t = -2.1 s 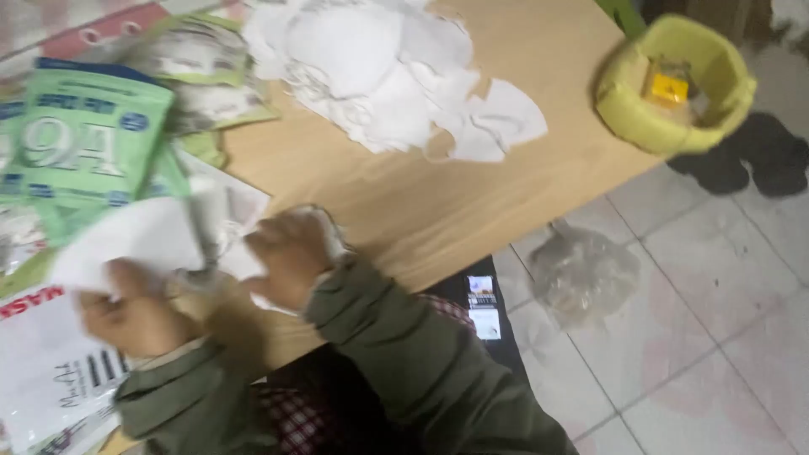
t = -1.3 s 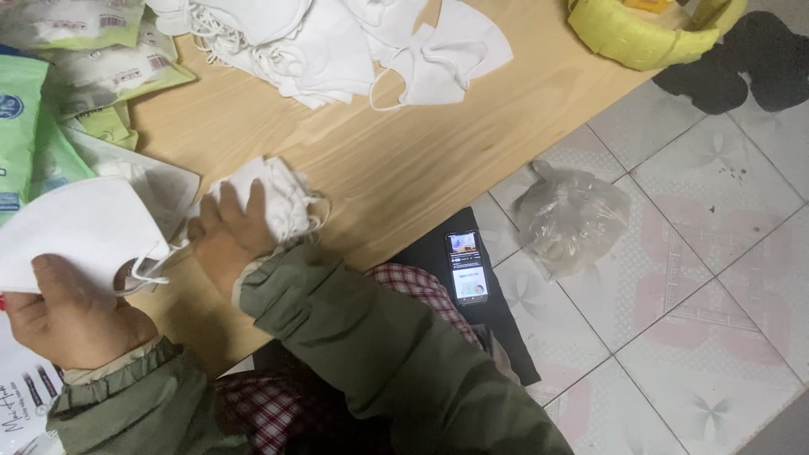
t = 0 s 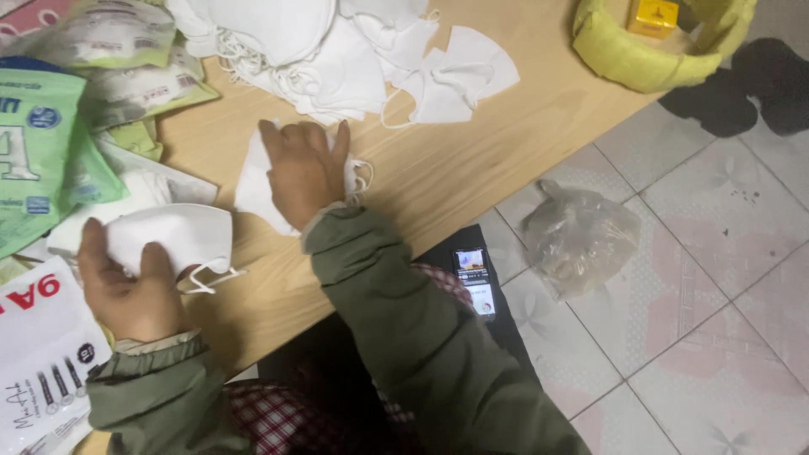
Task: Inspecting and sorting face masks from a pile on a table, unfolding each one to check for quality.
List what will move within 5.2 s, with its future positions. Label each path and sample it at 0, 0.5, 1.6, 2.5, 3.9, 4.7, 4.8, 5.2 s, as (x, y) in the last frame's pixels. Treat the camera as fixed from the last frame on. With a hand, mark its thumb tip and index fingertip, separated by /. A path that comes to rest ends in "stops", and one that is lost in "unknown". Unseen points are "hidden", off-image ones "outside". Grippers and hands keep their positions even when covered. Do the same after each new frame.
bunch of white face masks: (167, 240) (169, 241) (185, 224) (197, 231) (192, 221) (180, 225) stops
small stack of white face masks: (293, 177) (203, 184) (155, 257) stops
left hand: (150, 256)/(92, 225) (125, 229)/(95, 209) (146, 221)/(86, 187) (156, 229)/(152, 208) (136, 228)/(154, 217) (131, 236)/(141, 210) (134, 236)/(146, 210) (127, 235)/(139, 211)
right hand: (283, 170)/(268, 123) (309, 117)/(314, 112) (253, 175)/(257, 168) (286, 176)/(294, 120) (283, 182)/(300, 130) (280, 178)/(290, 138) (280, 178)/(289, 140) (295, 137)/(298, 131)

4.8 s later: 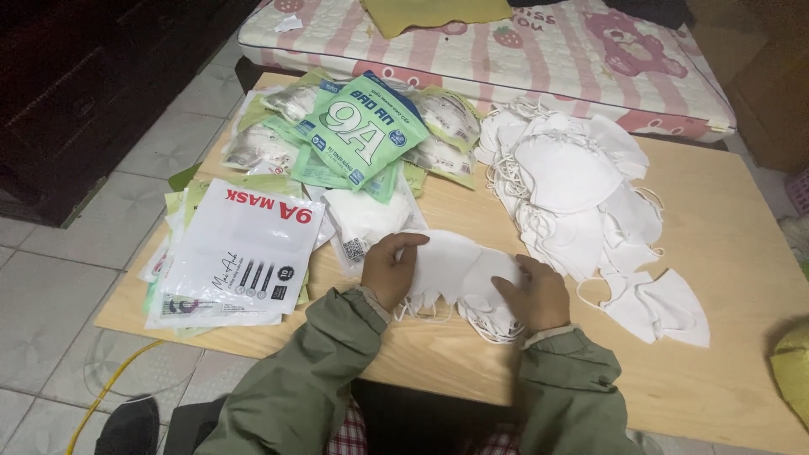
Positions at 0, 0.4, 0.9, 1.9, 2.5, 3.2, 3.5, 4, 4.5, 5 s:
bunch of white face masks: (440, 263) (436, 263) (432, 266) (447, 263) (450, 260) (459, 273) (459, 266) (445, 259) stops
white folded face mask: hidden (497, 276) (472, 256) hidden hidden hidden hidden hidden hidden hidden
white folded face mask: hidden hidden hidden hidden (522, 253) (469, 260) hidden hidden hidden hidden
left hand: (411, 248)/(429, 240) (408, 244)/(424, 237) (443, 246)/(432, 237) (420, 250)/(427, 241) (417, 248)/(424, 239) (443, 248)/(439, 232) (448, 262)/(434, 207) (427, 252)/(437, 243) stops
right hand: (501, 279)/(520, 260) (533, 265)/(533, 261) (511, 259)/(511, 253) (498, 286)/(515, 265) (541, 255)/(550, 247) (483, 264)/(502, 242) (470, 267)/(484, 241) (503, 275)/(527, 255) (494, 283)/(534, 256) (507, 280)/(524, 272)

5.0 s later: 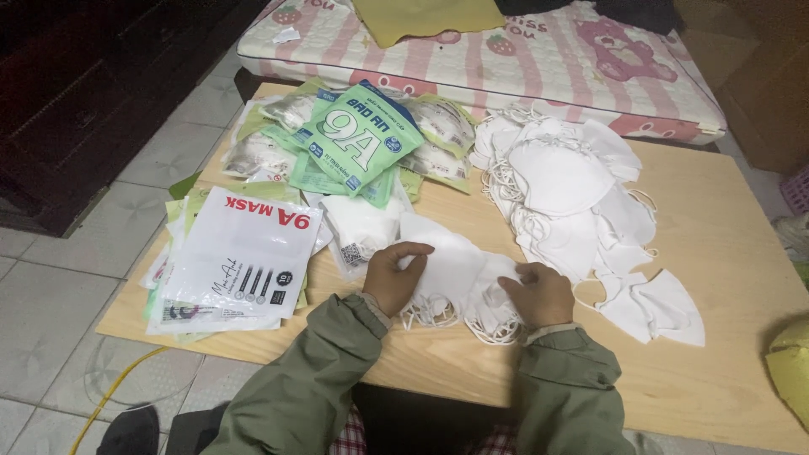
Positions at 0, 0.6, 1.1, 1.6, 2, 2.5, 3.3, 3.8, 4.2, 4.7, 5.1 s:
white folded face mask: hidden hidden hidden (502, 280) (522, 254) (459, 272) hidden hidden hidden hidden hidden
white folded face mask: hidden hidden hidden hidden hidden hidden hidden (538, 256) (483, 267) (457, 265) hidden
left hand: (421, 255)/(434, 248) (420, 254)/(432, 247) (421, 254)/(432, 247) (418, 254)/(429, 246) (415, 251)/(422, 242) (441, 257)/(436, 256) (423, 250)/(425, 247) (423, 246)/(413, 243) (435, 251)/(432, 251) (424, 250)/(420, 248) (424, 253)/(422, 251)
right hand: (504, 282)/(520, 274) (503, 276)/(523, 260) (495, 280)/(531, 256) (529, 266)/(536, 257) (549, 252)/(556, 251) (485, 264)/(488, 259) (494, 279)/(534, 246) (557, 250)/(568, 250) (506, 253)/(512, 254) (496, 261)/(519, 245) (494, 280)/(523, 256)

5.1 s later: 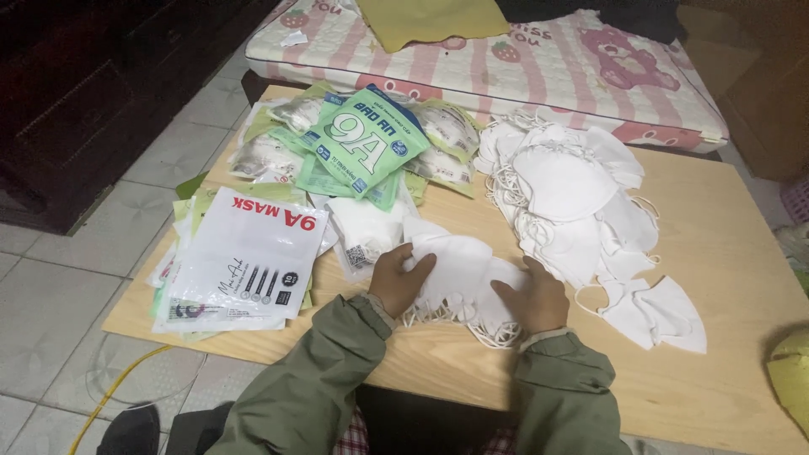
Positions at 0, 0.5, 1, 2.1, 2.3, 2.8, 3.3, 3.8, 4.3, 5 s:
bunch of white face masks: (449, 268) (442, 265) (438, 269) (443, 273) (444, 273) (444, 274) (438, 272) stops
white folded face mask: hidden (533, 265) (466, 284) hidden hidden hidden hidden hidden hidden hidden
white folded face mask: hidden hidden hidden hidden hidden (507, 282) (507, 269) (485, 275) (467, 282) (465, 282)
left hand: (429, 255)/(426, 254) (426, 251)/(406, 229) (439, 250)/(440, 256) (421, 250)/(423, 252) (422, 251)/(424, 252) (422, 249)/(425, 251) (421, 249)/(422, 251) (426, 253)/(428, 255) (424, 246)/(431, 264) (422, 247)/(427, 258)
right hand: (497, 284)/(525, 262) (571, 258)/(577, 257) (499, 266)/(502, 263) (510, 281)/(521, 266) (516, 283)/(521, 271) (526, 276)/(537, 262) (541, 267)/(547, 251) (521, 267)/(535, 246) (500, 270)/(506, 253) (511, 269)/(510, 253)

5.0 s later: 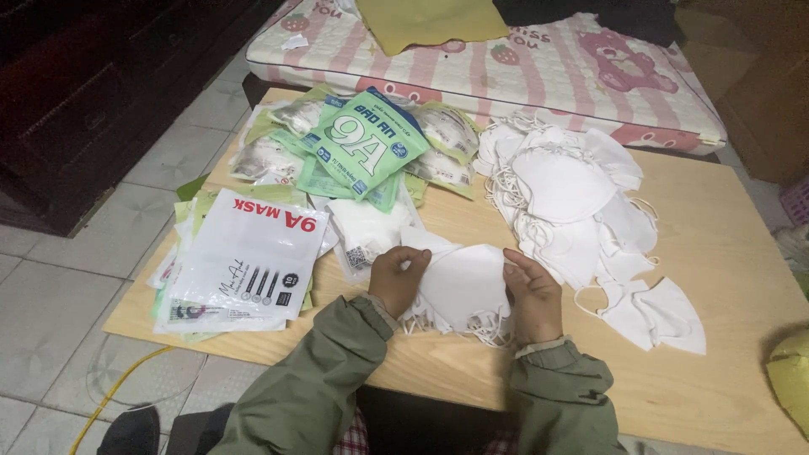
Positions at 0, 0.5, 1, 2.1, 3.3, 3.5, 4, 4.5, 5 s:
bunch of white face masks: (432, 273) (435, 272) (451, 277) (464, 284) (462, 290) (464, 292) (470, 288) (447, 259) (431, 242)
small stack of white face masks: (493, 321) (493, 321) (493, 321) (493, 321) (493, 321) (493, 321) (493, 321) (493, 321) (502, 293)
white folded face mask: hidden hidden hidden (562, 258) (467, 285) hidden hidden hidden hidden
left hand: (423, 248)/(427, 259) (433, 250)/(433, 263) (432, 255)/(429, 262) (440, 262)/(437, 268) (450, 265)/(445, 243) (456, 273)/(443, 239) (469, 294)/(475, 278) (433, 262)/(441, 253) (417, 246)/(423, 237)
right hand: (511, 270)/(510, 254) (515, 268)/(511, 257) (497, 285)/(515, 265) (606, 264)/(613, 263) (484, 269)/(514, 241) (479, 278)/(501, 245) (501, 265)/(517, 246) (486, 290)/(507, 270) (443, 298)/(469, 263)

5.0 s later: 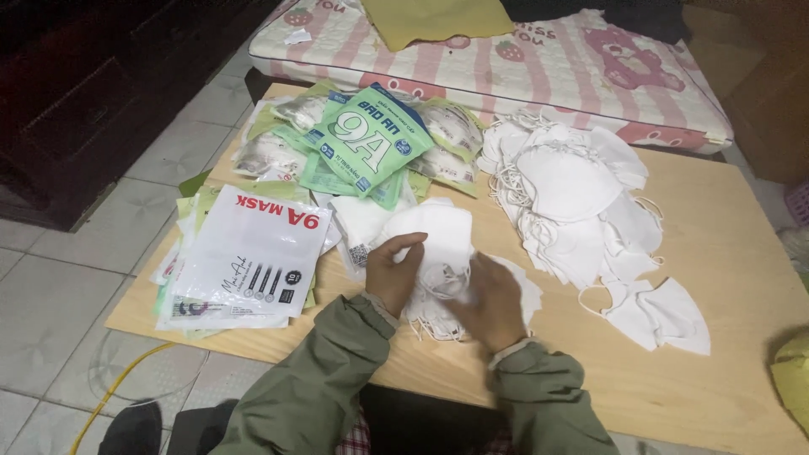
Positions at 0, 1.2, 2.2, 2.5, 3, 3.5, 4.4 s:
bunch of white face masks: (432, 240) (428, 242) (429, 242) (428, 242) (428, 256) (447, 283) (439, 267)
white folded face mask: hidden hidden hidden (488, 285) (497, 281) (457, 288) hidden
left hand: (418, 245)/(425, 235) (417, 248)/(423, 237) (416, 247)/(423, 237) (415, 246)/(423, 235) (429, 244)/(425, 253) (449, 263)/(424, 254) (422, 258)/(422, 230)
right hand: (444, 296)/(471, 262) (512, 288)/(512, 281) (513, 272)/(511, 264) (510, 279)/(510, 264) (530, 268)/(531, 259) (495, 272)/(492, 266) (535, 264)/(539, 255)

